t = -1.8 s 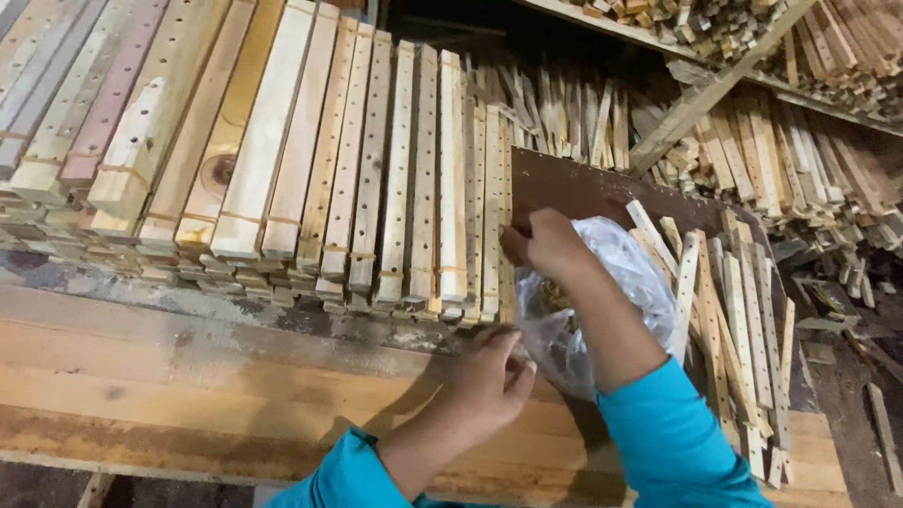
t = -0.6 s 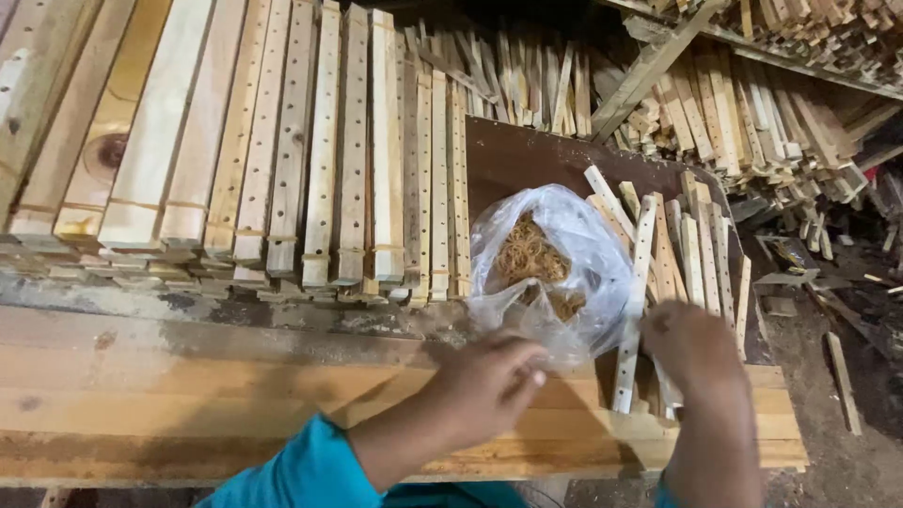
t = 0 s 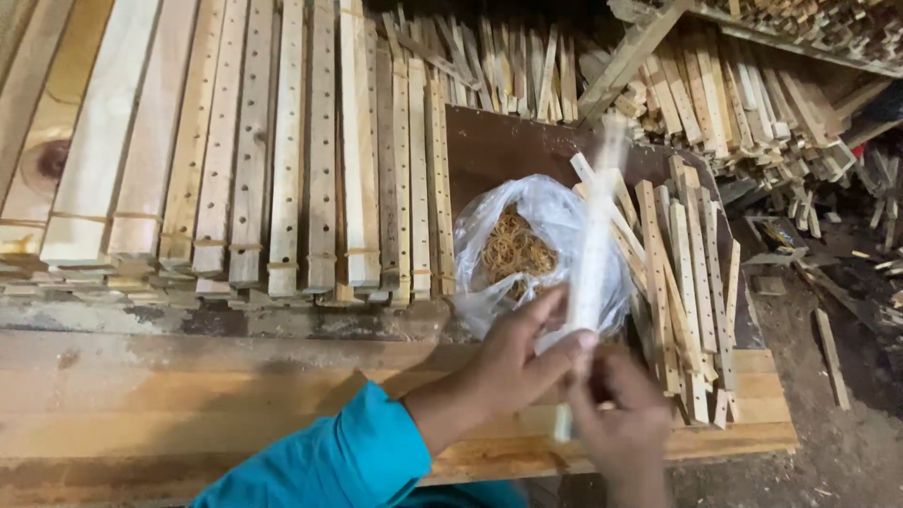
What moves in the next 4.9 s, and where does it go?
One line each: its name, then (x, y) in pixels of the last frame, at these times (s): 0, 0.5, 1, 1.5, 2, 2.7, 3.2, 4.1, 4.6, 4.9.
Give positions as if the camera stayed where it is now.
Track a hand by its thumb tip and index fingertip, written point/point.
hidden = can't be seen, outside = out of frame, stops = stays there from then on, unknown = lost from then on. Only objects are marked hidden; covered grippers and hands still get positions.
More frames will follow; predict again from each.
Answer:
white drilled wooden strip: (590, 275) (541, 286) (521, 294) (528, 294) (514, 282) (471, 320) (465, 331) (466, 366) (467, 369) (469, 389)
pale drilled wooden strip: (686, 285) (686, 285) (677, 302) (611, 295) (521, 285) (479, 321) (473, 332) (468, 369) (467, 374) (461, 400)
left hand: (587, 338)/(578, 283) (531, 293)/(546, 331) (524, 297)/(533, 314) (532, 295)/(542, 296) (524, 284)/(535, 285) (488, 251)/(510, 248) (478, 242)/(501, 252) (529, 291)/(507, 288) (534, 305)/(527, 306) (551, 303)/(549, 326)
right hand: (566, 368)/(569, 361) (693, 323)/(698, 337) (666, 370)/(689, 347) (585, 376)/(604, 348) (511, 387)/(541, 332) (486, 432)/(502, 361) (521, 429)/(511, 395) (602, 290)/(606, 282) (619, 296)/(615, 340) (589, 245)/(598, 222)

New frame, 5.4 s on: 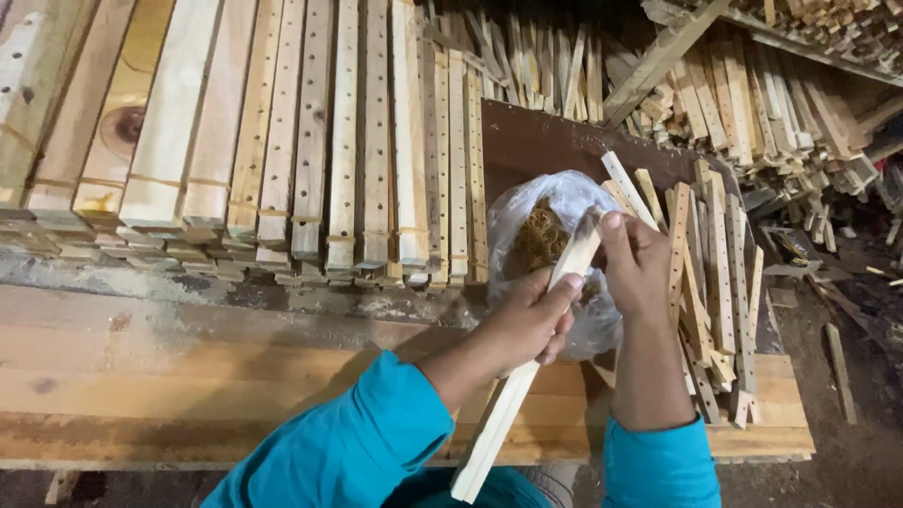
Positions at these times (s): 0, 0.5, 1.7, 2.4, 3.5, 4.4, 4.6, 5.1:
white drilled wooden strip: (526, 356) (534, 345) (541, 363) (525, 300) (518, 344) (526, 354) (524, 362) (530, 347)
pale drilled wooden strip: (533, 358) (541, 346) (547, 366) (518, 299) (510, 344) (517, 351) (516, 359) (520, 345)
left hand: (574, 278)/(580, 298) (569, 266)/(572, 294) (587, 290)/(593, 305) (525, 226)/(540, 236) (561, 282)/(547, 266) (571, 268)/(577, 289) (574, 272)/(581, 296) (566, 250)/(566, 273)
right hand: (612, 212)/(596, 256) (629, 223)/(622, 200) (617, 242)/(601, 219) (573, 457)/(550, 432) (598, 265)/(597, 260) (593, 213)/(597, 190) (577, 204)/(569, 202) (663, 203)/(648, 215)

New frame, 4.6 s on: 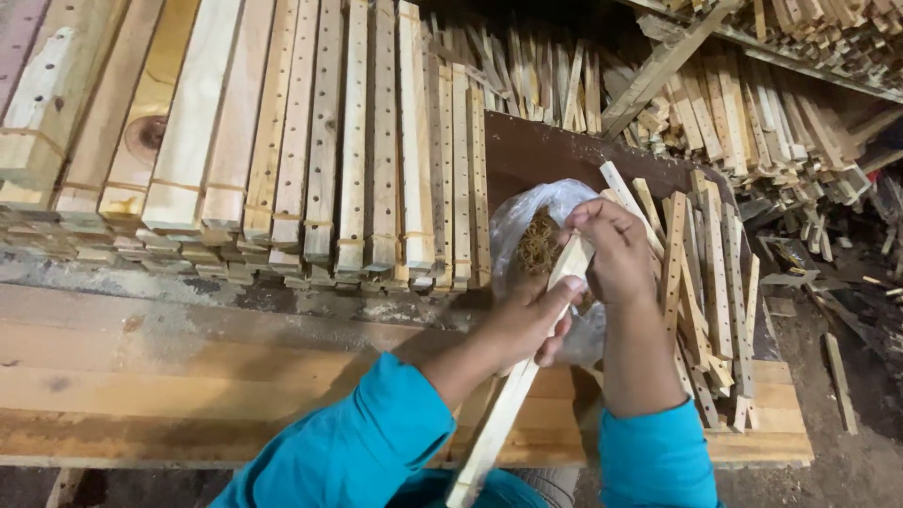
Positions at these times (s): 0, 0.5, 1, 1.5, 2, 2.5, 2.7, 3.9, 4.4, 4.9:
white drilled wooden strip: (525, 367) (530, 351) (531, 350) (536, 360) (527, 323) (558, 240) (524, 193) (480, 188) stops
pale drilled wooden strip: (516, 364) (521, 350) (523, 349) (529, 359) (522, 322) (556, 240) (521, 193) (480, 190) stops
left hand: (573, 279)/(580, 303) (564, 257)/(565, 280) (575, 262)/(563, 307) (583, 271)/(571, 320) (538, 237)/(547, 253) (520, 271)/(511, 240) (536, 347)/(520, 359) (523, 334)/(507, 330) (589, 380)/(596, 339) (623, 344)/(614, 318)
right hand: (575, 214)/(566, 213) (657, 213)/(643, 224) (591, 218)/(586, 211) (582, 223)/(568, 215) (549, 252)/(538, 265) (564, 235)/(561, 228) (527, 191)/(529, 190) (489, 195)/(505, 173) (669, 332)/(676, 364) (654, 353)/(661, 346)

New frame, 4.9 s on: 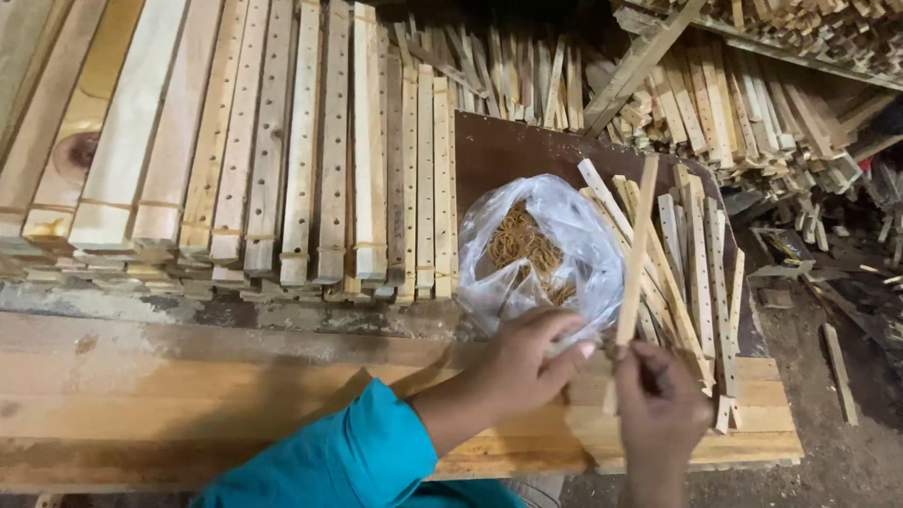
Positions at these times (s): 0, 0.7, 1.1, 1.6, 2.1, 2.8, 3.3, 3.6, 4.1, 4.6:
tan drilled wooden strip: (631, 282) (527, 293) (527, 292) (528, 288) (527, 269) (537, 267) (495, 289) (488, 307) (490, 334) (492, 328)
light tan drilled wooden strip: (624, 248) (642, 278) (684, 264) (545, 296) (538, 277) (550, 269) (508, 289) (499, 307) (502, 334) (502, 330)
left hand: (587, 346)/(583, 318) (527, 291)/(539, 303) (530, 293)/(541, 299) (535, 295)/(550, 299) (535, 291)/(545, 284) (540, 299)/(550, 289) (515, 264)/(528, 259) (503, 261)/(514, 275) (510, 277)/(517, 291) (521, 284)/(510, 289)
right hand: (625, 354)/(632, 346) (653, 312)/(658, 299) (678, 300)/(683, 296) (546, 328)/(551, 304) (532, 359)/(543, 335) (544, 358)/(548, 328) (486, 411)/(488, 362) (492, 413)/(497, 371) (565, 268)/(562, 267) (556, 268)/(552, 258)

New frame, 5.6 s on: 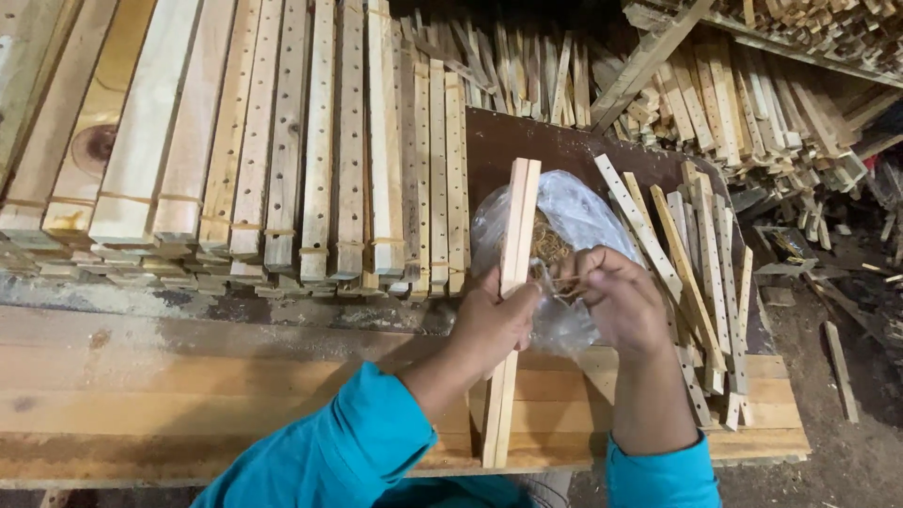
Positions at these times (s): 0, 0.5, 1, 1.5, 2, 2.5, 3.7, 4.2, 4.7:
tan drilled wooden strip: (504, 313) (517, 337) (518, 370) (524, 348) (529, 353) (534, 357) (528, 364) (548, 344) (561, 276)
light tan drilled wooden strip: (516, 313) (529, 340) (527, 376) (536, 352) (541, 356) (544, 363) (540, 369) (559, 350) (567, 267)
left hand: (535, 286)/(500, 272) (556, 297)/(547, 307) (564, 314)/(559, 342) (557, 290)/(561, 318) (559, 300)/(562, 330) (565, 308)/(566, 335) (562, 313)/(562, 340) (568, 289)/(597, 314) (513, 252)/(526, 221)
right hand: (588, 267)/(578, 277) (580, 253)/(583, 223) (605, 235)/(596, 230) (689, 234)/(665, 274) (612, 253)/(622, 215) (618, 218)/(612, 206) (601, 241)/(592, 226) (647, 221)/(629, 206) (681, 339)/(661, 328)

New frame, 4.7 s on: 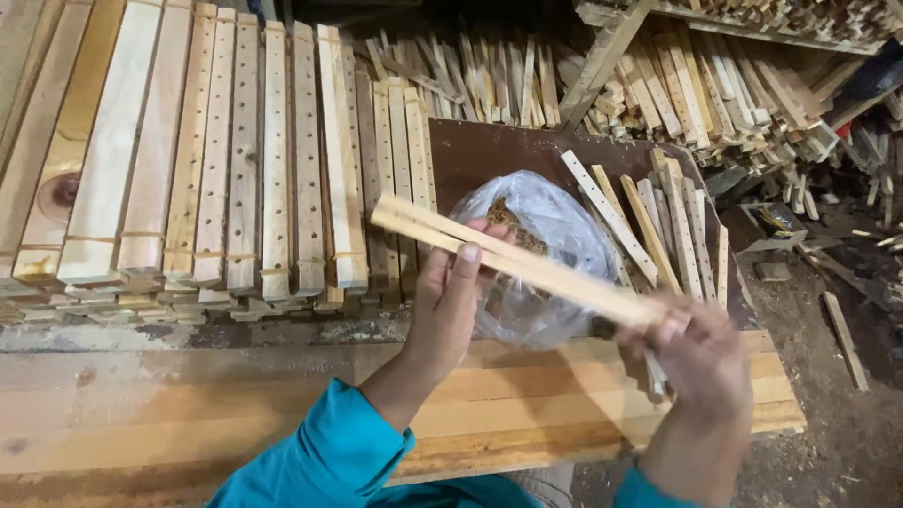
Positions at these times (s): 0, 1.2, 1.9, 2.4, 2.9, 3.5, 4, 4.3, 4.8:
tan drilled wooden strip: (525, 271) (481, 351) (489, 361) (487, 363) (491, 350) (494, 366) (495, 355) (493, 355) (489, 319)
light tan drilled wooden strip: (529, 261) (470, 350) (478, 359) (476, 361) (480, 350) (487, 365) (489, 355) (487, 356) (485, 319)
left hand: (472, 253)/(485, 222) (504, 280)/(497, 289) (507, 266)/(523, 286) (507, 263)/(520, 275) (496, 263)/(514, 265) (511, 281)/(528, 322) (519, 283)/(508, 267) (519, 283)/(505, 265) (445, 256)/(487, 259)
right hand: (648, 320)/(627, 311) (533, 276)/(530, 280) (515, 218)/(513, 188) (515, 214)/(516, 232) (581, 203)/(567, 183) (534, 223)/(518, 210) (511, 236)/(512, 204) (516, 215)/(498, 205) (500, 352)/(499, 353)

